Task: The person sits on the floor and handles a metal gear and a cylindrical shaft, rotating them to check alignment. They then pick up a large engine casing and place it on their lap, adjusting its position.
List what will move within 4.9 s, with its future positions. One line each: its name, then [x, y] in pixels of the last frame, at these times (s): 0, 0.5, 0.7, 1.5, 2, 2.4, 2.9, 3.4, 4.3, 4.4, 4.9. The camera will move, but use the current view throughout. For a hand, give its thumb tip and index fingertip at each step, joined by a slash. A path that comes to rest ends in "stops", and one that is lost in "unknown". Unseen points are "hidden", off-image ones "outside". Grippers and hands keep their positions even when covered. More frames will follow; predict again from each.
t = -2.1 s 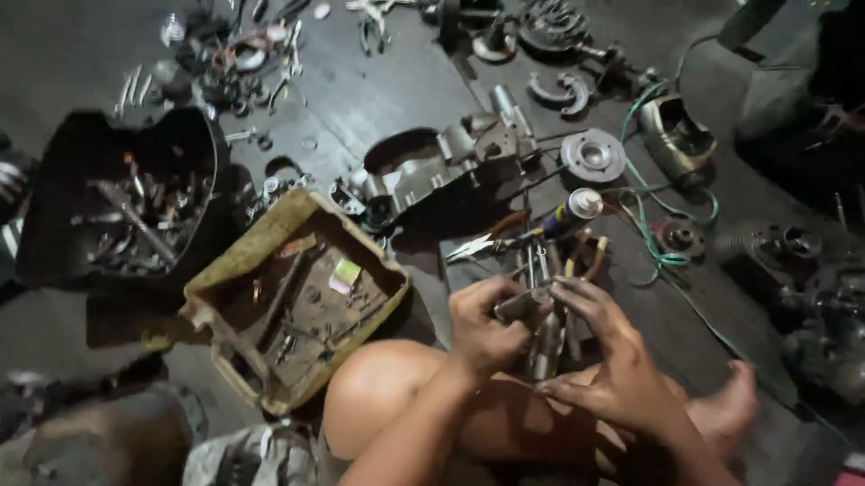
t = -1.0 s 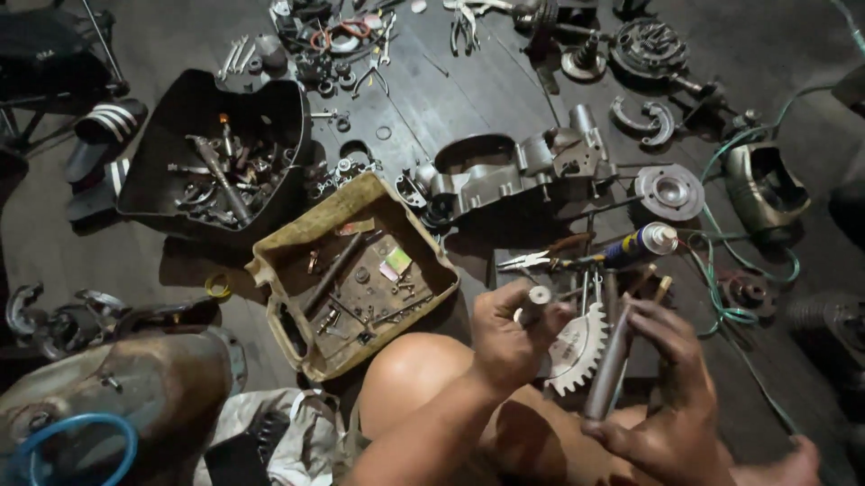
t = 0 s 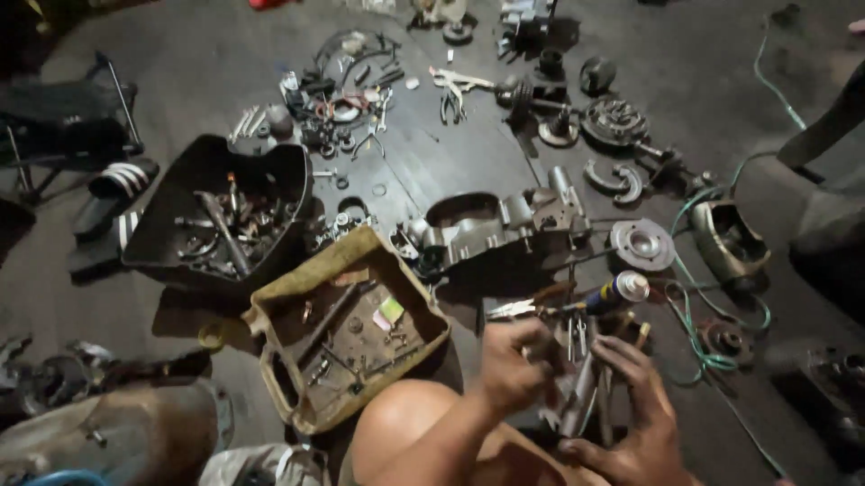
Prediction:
toothed sector gear with splined spindle: [551, 370] [555, 387] [548, 385] [430, 208] [573, 369] [573, 384] [562, 374] [563, 374] [561, 370] [566, 373] [570, 396]
plain cylindrical metal shaft: [578, 394] [583, 399] [581, 397] [593, 403] [601, 395] [593, 394] [585, 398] [590, 401] [593, 383] [600, 382] [604, 399]
left hand: [545, 370]/[546, 366] [571, 388]/[545, 381] [559, 389]/[542, 377] [428, 162]/[420, 121] [596, 367]/[574, 363] [587, 384]/[568, 377] [581, 363]/[556, 369] [577, 369]/[575, 368] [571, 365]/[555, 372] [573, 368]/[558, 372] [585, 385]/[566, 393]
right hand: [561, 449]/[596, 351] [565, 447]/[584, 362] [567, 437]/[584, 358] [572, 456]/[604, 360] [580, 442]/[616, 353] [571, 442]/[599, 357] [570, 459]/[583, 370] [576, 457]/[583, 373] [584, 446]/[584, 373] [585, 442]/[587, 370] [580, 457]/[594, 378]

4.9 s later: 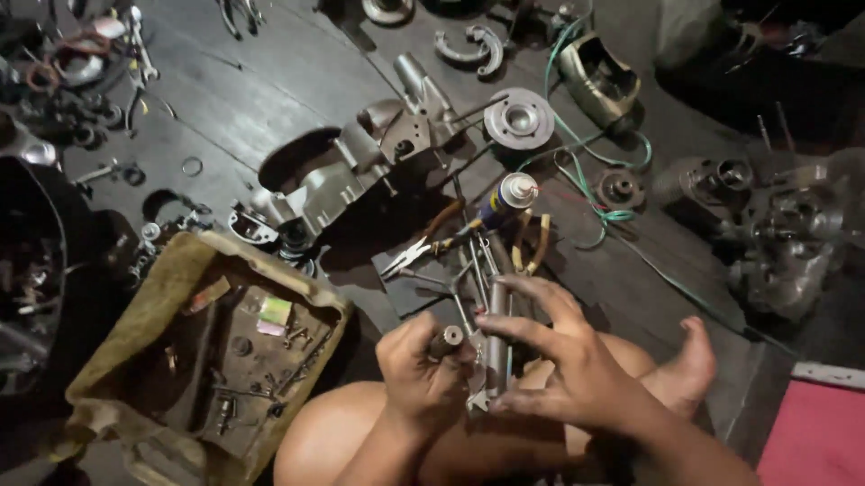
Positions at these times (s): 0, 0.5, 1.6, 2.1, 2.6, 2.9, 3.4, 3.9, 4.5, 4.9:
toothed sector gear with splined spindle: [459, 359] [457, 341] [451, 332] [441, 353] [445, 346] [434, 364] outside outside outside outside
plain cylindrical metal shaft: [497, 340] [493, 337] [486, 367] [481, 373] [483, 353] [477, 366] outside outside outside outside
left hand: [471, 341]/[456, 354] [469, 332]/[447, 349] [458, 333]/[452, 330] [451, 352]/[440, 350] [454, 346]/[443, 340] [442, 374]/[436, 355] outside outside outside outside
right hand: [490, 410]/[481, 323] [495, 400]/[479, 319] [490, 435]/[459, 347] [488, 454]/[457, 360] [486, 422]/[466, 343] [481, 445]/[461, 354] outside outside outside outside

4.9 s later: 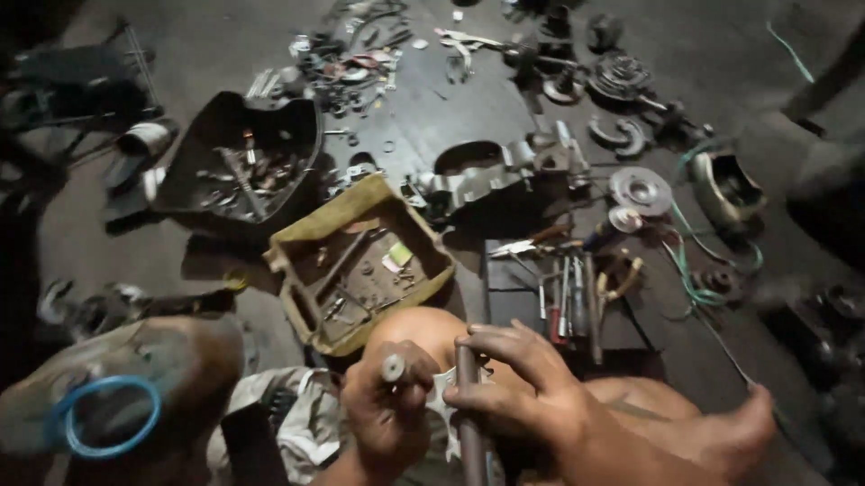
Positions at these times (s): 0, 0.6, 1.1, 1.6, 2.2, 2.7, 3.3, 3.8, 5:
toothed sector gear with splined spindle: [416, 389] [562, 349] [612, 247] [625, 259] [593, 261] [585, 249] [584, 259] [580, 261] [578, 279]
plain cylindrical metal shaft: [470, 416] [605, 353] [637, 264] [648, 279] [626, 290] [644, 267] [653, 267] [648, 270] [638, 299]
left hand: [420, 382]/[430, 390] [561, 336]/[563, 339] [623, 233]/[612, 236] [638, 248]/[607, 252] [607, 226]/[604, 246] [590, 220]/[587, 243] [595, 231]/[595, 248] [590, 233]/[594, 248] [617, 258]/[594, 273]
right hand: [485, 434]/[454, 401] [802, 347]/[612, 303] [616, 309]/[631, 246] [634, 331]/[645, 254] [597, 325]/[640, 267] [592, 296]/[669, 250] [609, 300]/[669, 259] [601, 307]/[658, 270] [624, 365]/[638, 279]

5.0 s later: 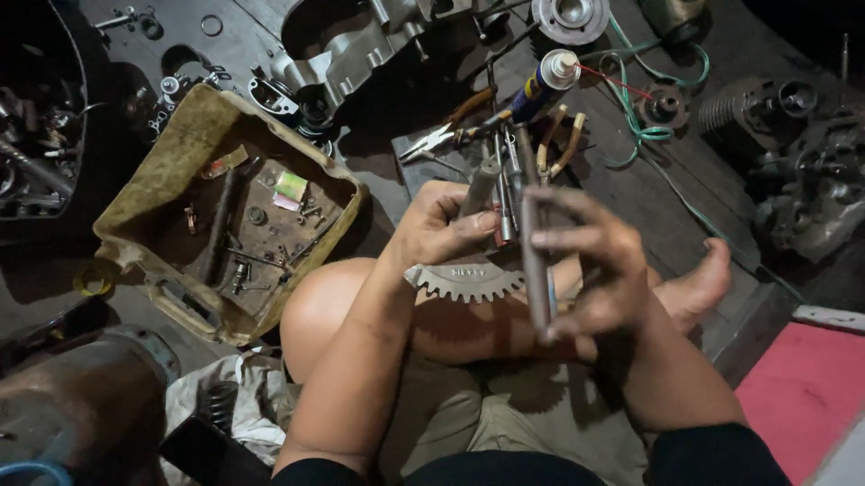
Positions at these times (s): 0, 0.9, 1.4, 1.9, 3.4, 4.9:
toothed sector gear with splined spindle: [466, 257] [461, 261] [460, 247] [461, 239] [481, 216] [510, 178]
plain cylindrical metal shaft: [535, 265] [524, 248] [511, 259] [506, 238] [509, 230] [535, 199]
left hand: [502, 219]/[484, 241] [485, 269]/[446, 233] [479, 241]/[458, 234] [475, 241]/[454, 226] [490, 214]/[477, 201] [497, 214]/[504, 178]
right hand: [536, 345]/[529, 242] [526, 327]/[527, 223] [511, 323]/[497, 221] [508, 296]/[502, 200] [509, 281]/[511, 189] [521, 261]/[540, 162]

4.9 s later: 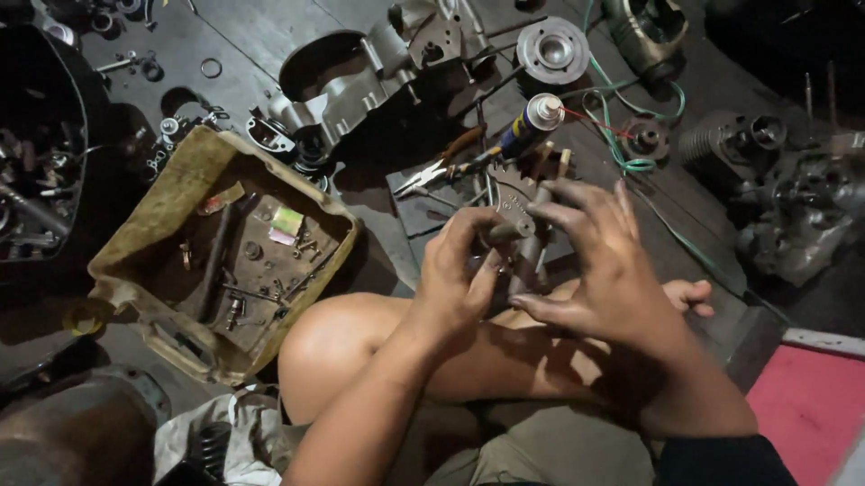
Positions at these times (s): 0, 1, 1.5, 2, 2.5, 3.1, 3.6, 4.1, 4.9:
toothed sector gear with splined spindle: [508, 224] [511, 238] [509, 250] [496, 258] [487, 280] [495, 288] [492, 281] [468, 261] [470, 261]
plain cylindrical metal shaft: [532, 243] [542, 221] [534, 235] [513, 238] [516, 239] [517, 254] [515, 302] [518, 239] [510, 290]
left hand: [496, 258]/[502, 225] [493, 259]/[504, 206] [500, 266]/[498, 179] [508, 272]/[482, 178] [494, 293]/[478, 176] [514, 305]/[468, 170] [511, 295]/[464, 167] [485, 270]/[443, 157] [484, 264]/[451, 163]
right hand: [521, 303]/[536, 207] [516, 275]/[560, 171] [517, 292]/[545, 177] [506, 306]/[535, 178] [509, 313]/[526, 193] [511, 330]/[521, 206] [521, 371]/[499, 241] [506, 307]/[531, 174] [523, 352]/[502, 236]

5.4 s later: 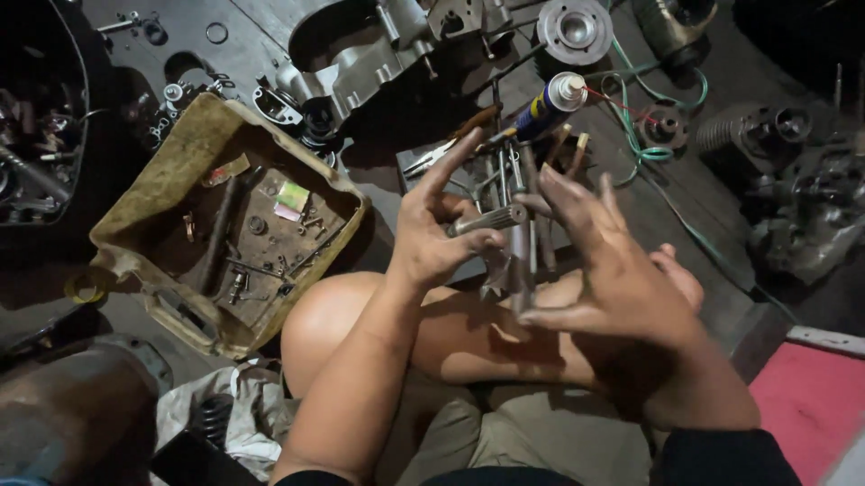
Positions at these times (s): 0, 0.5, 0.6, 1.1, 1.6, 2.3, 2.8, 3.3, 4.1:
toothed sector gear with splined spindle: [489, 235] [502, 231] [500, 231] [527, 218] [522, 227] [521, 248] [508, 270] [510, 250] [508, 237]
plain cylindrical metal shaft: [520, 259] [518, 223] [514, 238] [583, 175] [573, 176] [550, 232] [522, 281] [536, 246] [542, 234]
left hand: [504, 241]/[473, 136] [526, 243]/[464, 143] [523, 236]/[461, 144] [508, 244]/[487, 145] [531, 256]/[515, 197] [492, 269]/[496, 239] [493, 293]/[518, 272] [491, 288]/[508, 268] [501, 271]/[507, 251]
right hand: [528, 318]/[543, 181] [505, 292]/[532, 167] [502, 305]/[527, 174] [627, 199]/[587, 126] [587, 178]/[564, 132] [544, 262]/[521, 193] [537, 331]/[490, 232] [543, 304]/[531, 190] [536, 285]/[552, 168]

